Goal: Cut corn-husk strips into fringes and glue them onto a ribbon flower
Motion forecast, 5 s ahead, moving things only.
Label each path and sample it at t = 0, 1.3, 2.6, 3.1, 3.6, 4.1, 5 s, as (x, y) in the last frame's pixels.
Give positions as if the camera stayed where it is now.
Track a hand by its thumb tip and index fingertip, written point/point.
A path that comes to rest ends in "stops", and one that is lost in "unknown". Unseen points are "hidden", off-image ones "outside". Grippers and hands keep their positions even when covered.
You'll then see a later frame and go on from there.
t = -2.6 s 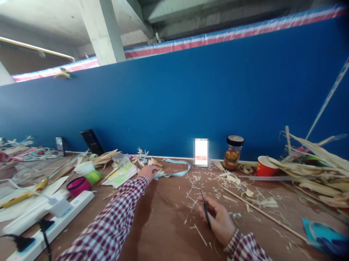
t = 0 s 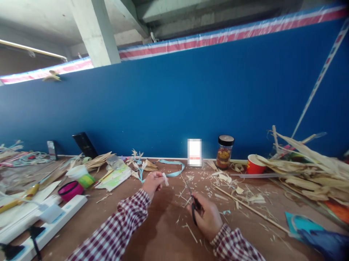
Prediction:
black-handled scissors: (193, 201) (199, 201) (190, 214) stops
small pale corn-husk strip: (165, 179) (188, 199) (177, 191) stops
left hand: (164, 177)/(165, 178) (188, 203)/(189, 204) (179, 194)/(178, 194) stops
right hand: (191, 206)/(189, 196) (190, 206)/(193, 195) (185, 218)/(183, 214) stops

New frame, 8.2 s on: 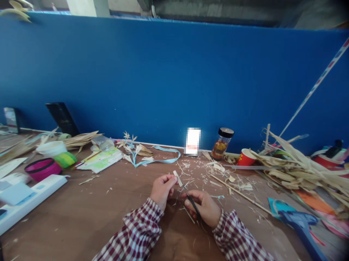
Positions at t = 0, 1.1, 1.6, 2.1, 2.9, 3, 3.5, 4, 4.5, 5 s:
black-handled scissors: (189, 197) (189, 197) (189, 197) (200, 186) (197, 189) stops
small pale corn-husk strip: (178, 178) (180, 182) (180, 181) (181, 181) (188, 185) (191, 184) (188, 184) stops
left hand: (177, 176)/(177, 180) (180, 179)/(179, 184) (180, 179)/(179, 184) (183, 182)/(180, 183) (190, 189)/(187, 192) stops
right hand: (185, 201)/(182, 198) (185, 200)/(182, 197) (185, 200)/(182, 198) (192, 193)/(192, 179) (189, 196)/(190, 183) stops

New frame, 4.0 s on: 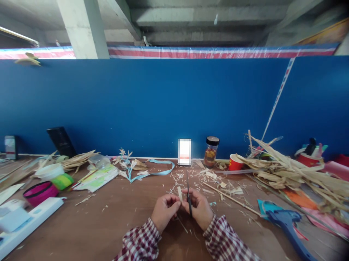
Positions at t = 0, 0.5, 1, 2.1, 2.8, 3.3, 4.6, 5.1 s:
black-handled scissors: (189, 197) (189, 198) (188, 197) (189, 197) (181, 207) stops
small pale corn-husk strip: (180, 194) (180, 194) (179, 195) (181, 195) (170, 186) stops
left hand: (181, 201)/(180, 203) (182, 201)/(181, 203) (181, 201)/(181, 203) (182, 202)/(182, 201) (172, 190)/(171, 191) stops
right hand: (181, 205)/(183, 193) (181, 205)/(183, 193) (181, 204)/(183, 193) (181, 206)/(182, 194) (177, 212)/(174, 208) stops

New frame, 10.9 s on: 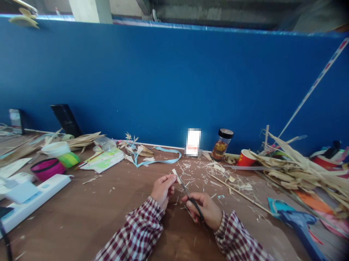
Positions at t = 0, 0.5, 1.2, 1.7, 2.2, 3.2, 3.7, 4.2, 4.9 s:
small pale corn-husk strip: (176, 175) (176, 176) (176, 176) (176, 177) (177, 177) (179, 179) (179, 179) (179, 180) (181, 184)
left hand: (177, 175)/(176, 177) (177, 175)/(176, 178) (177, 175)/(176, 178) (177, 175)/(176, 178) (178, 176)/(177, 179) (180, 178)/(180, 183) (180, 178)/(180, 183) (178, 175)/(177, 179) (180, 178)/(179, 181)

